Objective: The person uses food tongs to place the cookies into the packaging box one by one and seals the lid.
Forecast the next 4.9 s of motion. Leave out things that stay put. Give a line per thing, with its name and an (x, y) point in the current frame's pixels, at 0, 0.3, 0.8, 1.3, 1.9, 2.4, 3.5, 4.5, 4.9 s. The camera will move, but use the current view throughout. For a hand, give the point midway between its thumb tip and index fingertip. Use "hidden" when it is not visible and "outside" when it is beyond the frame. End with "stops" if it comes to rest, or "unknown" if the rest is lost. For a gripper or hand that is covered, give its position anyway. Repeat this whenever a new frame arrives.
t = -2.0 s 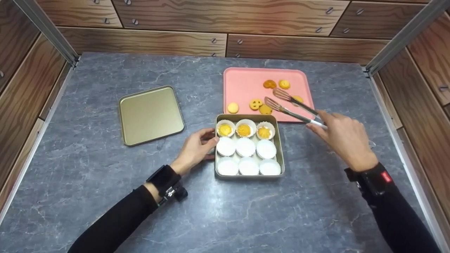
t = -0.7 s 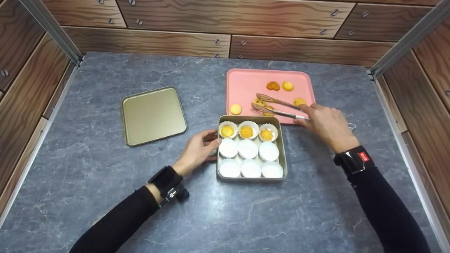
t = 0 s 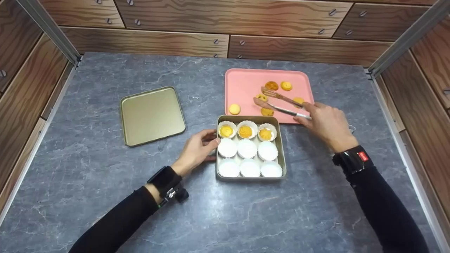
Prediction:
metal food tongs: (293, 109) (293, 109) (293, 111) (292, 112) (284, 132) (270, 147) (266, 149) (310, 116) (313, 112)
smiley-face cookie: (262, 99) (262, 99) (262, 99) (261, 96) (245, 118) (230, 139) (227, 150) stops
right hand: (304, 118) (302, 120) (302, 121) (304, 123) (296, 139) (284, 152) (279, 153) (320, 125) (322, 122)

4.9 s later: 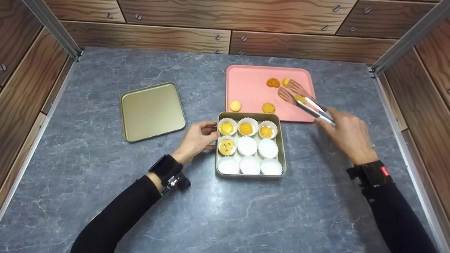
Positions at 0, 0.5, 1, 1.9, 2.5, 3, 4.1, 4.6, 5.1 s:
metal food tongs: (314, 110) (318, 102) (314, 99) (311, 99) (314, 99) (311, 104) (297, 136) (292, 146) (286, 148)
yellow swirl cookie: (287, 83) (287, 83) (287, 83) (290, 81) (292, 80) (286, 84) (260, 121) (252, 139) (247, 145)
right hand: (324, 120) (327, 117) (323, 114) (318, 113) (320, 110) (320, 116) (311, 143) (307, 154) (300, 156)

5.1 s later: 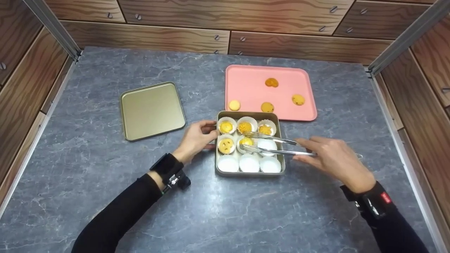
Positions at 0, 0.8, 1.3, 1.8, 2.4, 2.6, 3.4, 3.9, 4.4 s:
metal food tongs: (285, 146) (288, 140) (309, 117) (305, 119) (301, 118) (300, 118) (298, 114) (302, 116) (305, 121)
right hand: (299, 154) (302, 147) (320, 127) (314, 128) (310, 125) (309, 128) (309, 126) (312, 127) (317, 131)

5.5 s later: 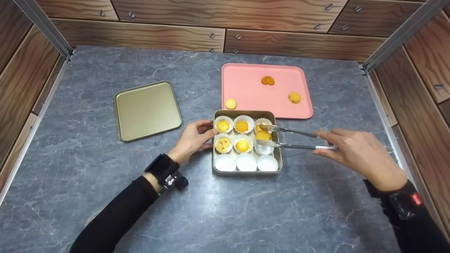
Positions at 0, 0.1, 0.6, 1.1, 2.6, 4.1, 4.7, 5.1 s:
metal food tongs: (304, 141) (304, 142) (304, 143) (302, 143) (299, 99) (287, 95) stops
round golden chip cookie: (264, 136) (264, 138) (264, 142) (261, 146) stops
right hand: (318, 147) (318, 147) (317, 147) (314, 148) (310, 111) (296, 110) stops

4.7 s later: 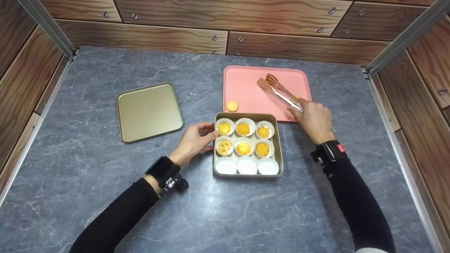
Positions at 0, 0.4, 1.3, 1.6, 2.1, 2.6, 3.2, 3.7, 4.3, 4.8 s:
metal food tongs: (288, 98) (290, 99) (291, 103) (290, 109) (285, 122) (280, 135) (271, 151) (268, 162) (264, 165) (264, 164)
brown pretzel-shaped cookie: (268, 82) (269, 83) (265, 85) (261, 90) (251, 103) (240, 118) (231, 143) (227, 160) (224, 166) (224, 166)
right hand: (297, 111) (298, 111) (302, 117) (302, 121) (297, 131) (292, 143) (288, 157) (284, 167) (279, 168) (279, 168)

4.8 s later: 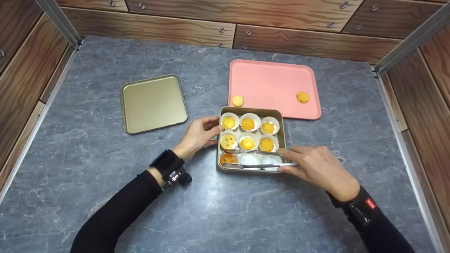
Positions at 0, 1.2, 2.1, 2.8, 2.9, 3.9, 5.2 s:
metal food tongs: (269, 160) (328, 113) (327, 116) (323, 116) (323, 116) (320, 119) (298, 152)
round golden chip cookie: (302, 97) (302, 97) (308, 95) (303, 96) (303, 96) (296, 95) (256, 140)
right hand: (284, 164) (336, 125) (337, 135) (331, 132) (332, 132) (331, 131) (312, 159)

